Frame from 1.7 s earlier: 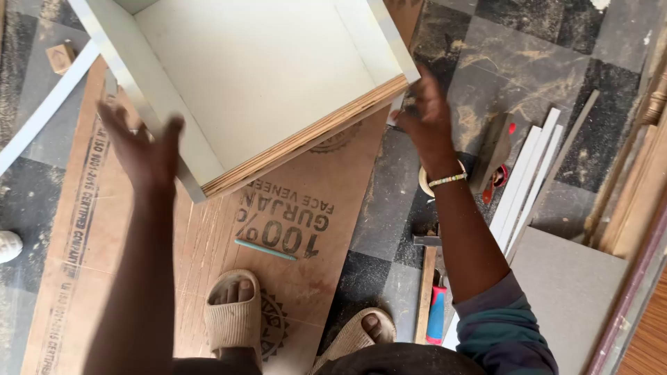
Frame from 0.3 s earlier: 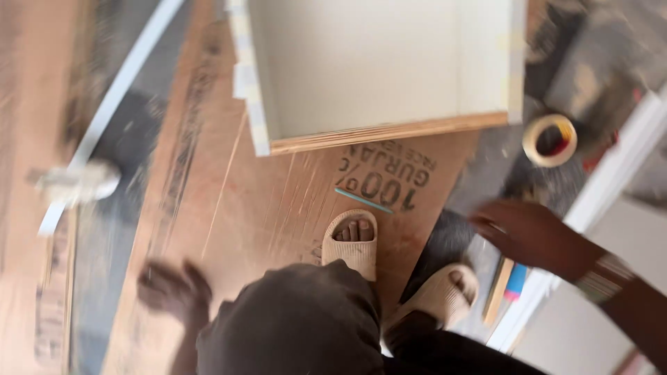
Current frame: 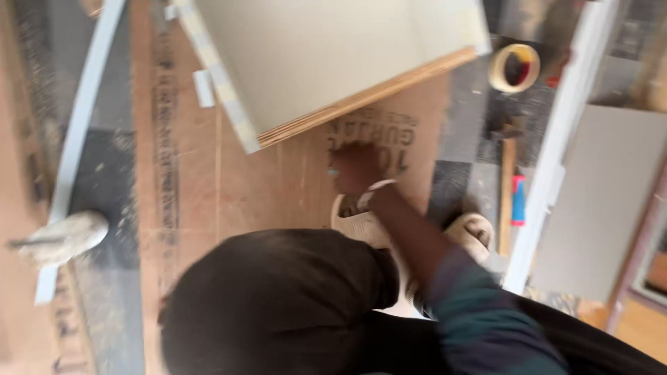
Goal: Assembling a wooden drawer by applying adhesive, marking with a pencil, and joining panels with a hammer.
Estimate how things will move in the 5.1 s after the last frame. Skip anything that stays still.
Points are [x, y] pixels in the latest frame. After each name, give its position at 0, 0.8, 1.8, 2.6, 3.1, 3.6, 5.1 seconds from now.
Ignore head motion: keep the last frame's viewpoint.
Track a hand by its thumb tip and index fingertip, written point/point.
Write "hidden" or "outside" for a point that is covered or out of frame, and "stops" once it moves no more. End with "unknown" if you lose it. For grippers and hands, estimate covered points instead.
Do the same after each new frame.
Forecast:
white wooden drawer: [328, 31] [328, 31] outside outside stops
teal pencil: [333, 173] [351, 92] [359, 107] [338, 127] stops
long white edge banding strip: [79, 120] [79, 120] [79, 120] outside [454, 70] [515, 155] [424, 69]
right hand: [342, 172]/[342, 163] [319, 92]/[301, 64] [342, 115]/[338, 83] [382, 155]/[369, 135] [526, 113]/[561, 85] [576, 160]/[581, 126] [325, 95]/[289, 68]

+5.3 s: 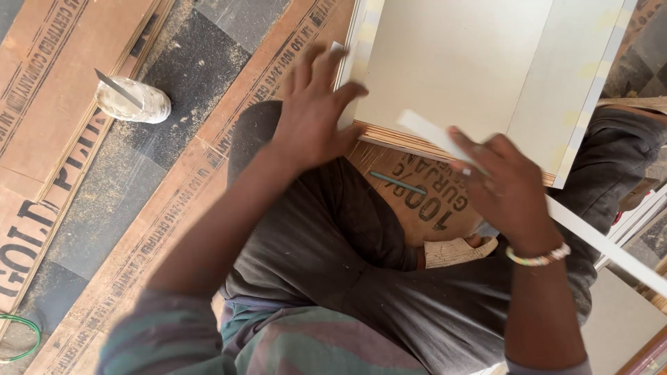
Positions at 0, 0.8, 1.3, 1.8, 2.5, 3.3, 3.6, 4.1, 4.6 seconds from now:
long white edge banding strip: [542, 204] [507, 167] [500, 163] [489, 165] [542, 179] [549, 188] [524, 184] [531, 188] [556, 189]
left hand: [356, 123]/[358, 92] [356, 140]/[358, 114] [353, 140]/[355, 115] [349, 139]/[355, 115] [384, 148]/[387, 122] [391, 136]/[395, 134] [390, 137]/[391, 137] [386, 136]/[386, 139] [384, 135]/[385, 139]
right hand: [452, 169]/[448, 133] [405, 152]/[394, 123] [400, 154]/[391, 127] [391, 154]/[388, 126] [402, 151]/[402, 128] [562, 209]/[561, 194] [559, 206]/[560, 206] [561, 208]/[559, 208] [562, 202]/[559, 191]

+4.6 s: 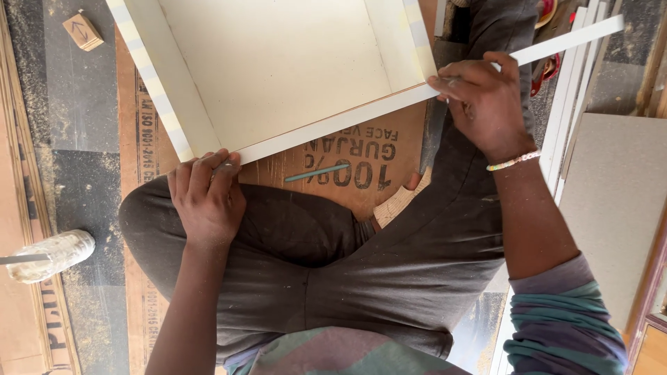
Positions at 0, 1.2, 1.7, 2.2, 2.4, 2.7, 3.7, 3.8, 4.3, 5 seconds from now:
long white edge banding strip: [417, 94] [391, 91] [365, 107] [362, 110] [355, 114] [412, 98] [381, 120] [383, 117] [390, 114] [375, 119]
left hand: [229, 161]/[233, 163] [270, 187]/[252, 142] [246, 188]/[214, 154] [261, 189]/[219, 153] [229, 196]/[203, 163] [175, 195]/[153, 177] [163, 190]/[154, 178] [162, 190]/[153, 179] [166, 189]/[157, 178] [165, 189]/[152, 181]
right hand: [447, 93]/[434, 87] [428, 81]/[421, 83] [426, 88]/[422, 87] [408, 97]/[409, 92] [408, 95]/[410, 89] [430, 103]/[429, 96] [424, 115]/[408, 103] [436, 109]/[409, 99] [453, 104]/[418, 97] [446, 110]/[410, 103]

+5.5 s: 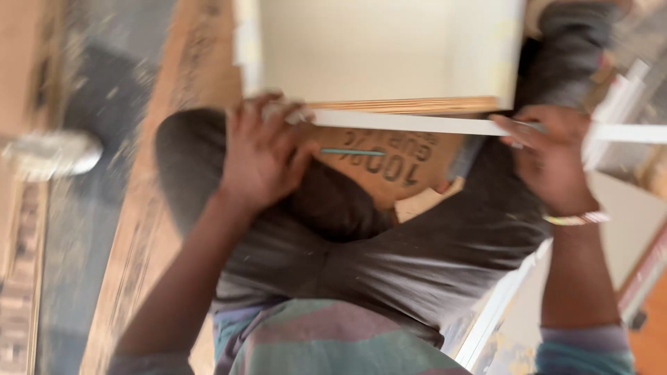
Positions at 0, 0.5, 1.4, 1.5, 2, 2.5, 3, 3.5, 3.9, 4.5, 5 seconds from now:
white wooden drawer: [377, 26] [377, 26] [372, 12] [371, 6] outside outside stops
long white edge banding strip: [490, 127] [487, 151] [502, 157] [507, 157] [500, 157] [513, 169] [359, 157] [282, 134] [283, 124] [301, 108] [303, 106]
left hand: [310, 142]/[307, 115] [494, 104]/[513, 76] [472, 101]/[497, 78] [471, 102]/[497, 78] [497, 107]/[504, 81] [433, 197]/[456, 153] [310, 172]/[321, 141] [190, 161]/[189, 131] [248, 140]/[241, 117] [449, 112]/[465, 88] [466, 104]/[475, 87]
right hand: [520, 141]/[497, 120] [499, 167]/[494, 148] [512, 168]/[516, 151] [515, 171]/[518, 154] [515, 171]/[517, 153] [531, 181]/[537, 165] [537, 166]/[550, 146] [480, 113]/[487, 93] [478, 114]/[485, 92] [484, 109]/[490, 95] [480, 108]/[492, 91]

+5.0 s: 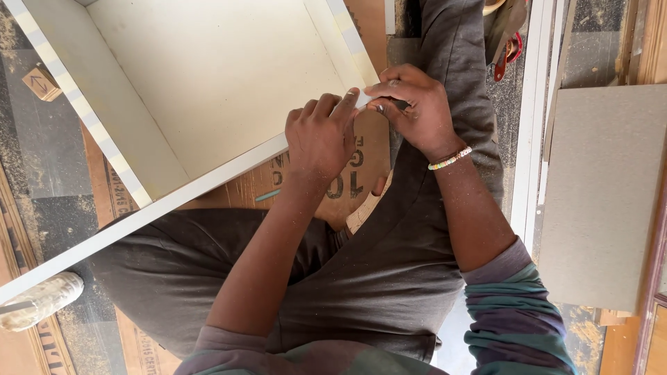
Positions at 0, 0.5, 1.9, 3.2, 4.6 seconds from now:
left hand: [352, 111]/[353, 91] [362, 109]/[356, 92] [362, 124]/[356, 106] [363, 125]/[356, 109] [280, 157]/[285, 150]
right hand: [371, 106]/[368, 89] [370, 105]/[371, 89] [371, 110]/[378, 96] [366, 109]/[374, 97] [370, 107]/[379, 98]

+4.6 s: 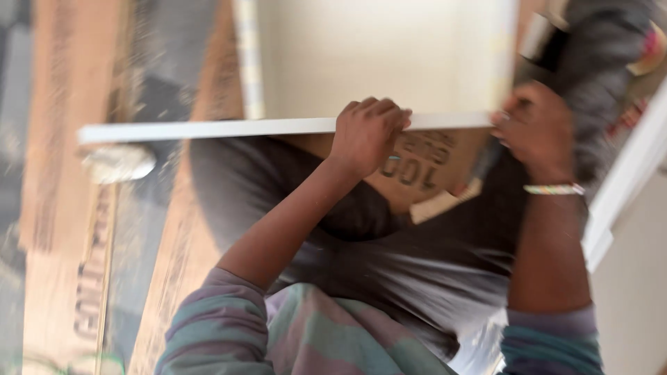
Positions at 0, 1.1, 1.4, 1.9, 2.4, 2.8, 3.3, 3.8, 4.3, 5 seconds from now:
teal pencil: [364, 161] [364, 161] [364, 161] [364, 161] [364, 161] [364, 161] [364, 161] [364, 161] [364, 161] [343, 195]
long white edge banding strip: [290, 126] [274, 126] [267, 129] [268, 128] [262, 131] [252, 138] [287, 136] [257, 138] [251, 134] [256, 129]
left hand: [397, 124]/[403, 119] [324, 133]/[331, 121] [297, 131]/[304, 122] [294, 151]/[298, 124] [283, 150]/[287, 124] [290, 144]/[293, 125] [299, 147]/[300, 135] [279, 146]/[281, 125] [278, 142]/[277, 124] [289, 136]/[287, 115]
right hand: [493, 113]/[508, 109] [490, 120]/[498, 114] [489, 118]/[496, 113] [495, 119]/[502, 112] [486, 116]/[496, 109] [506, 122]/[510, 116] [508, 126]/[517, 117] [430, 145]/[439, 122] [368, 181]/[357, 164] [348, 207]/[345, 204]

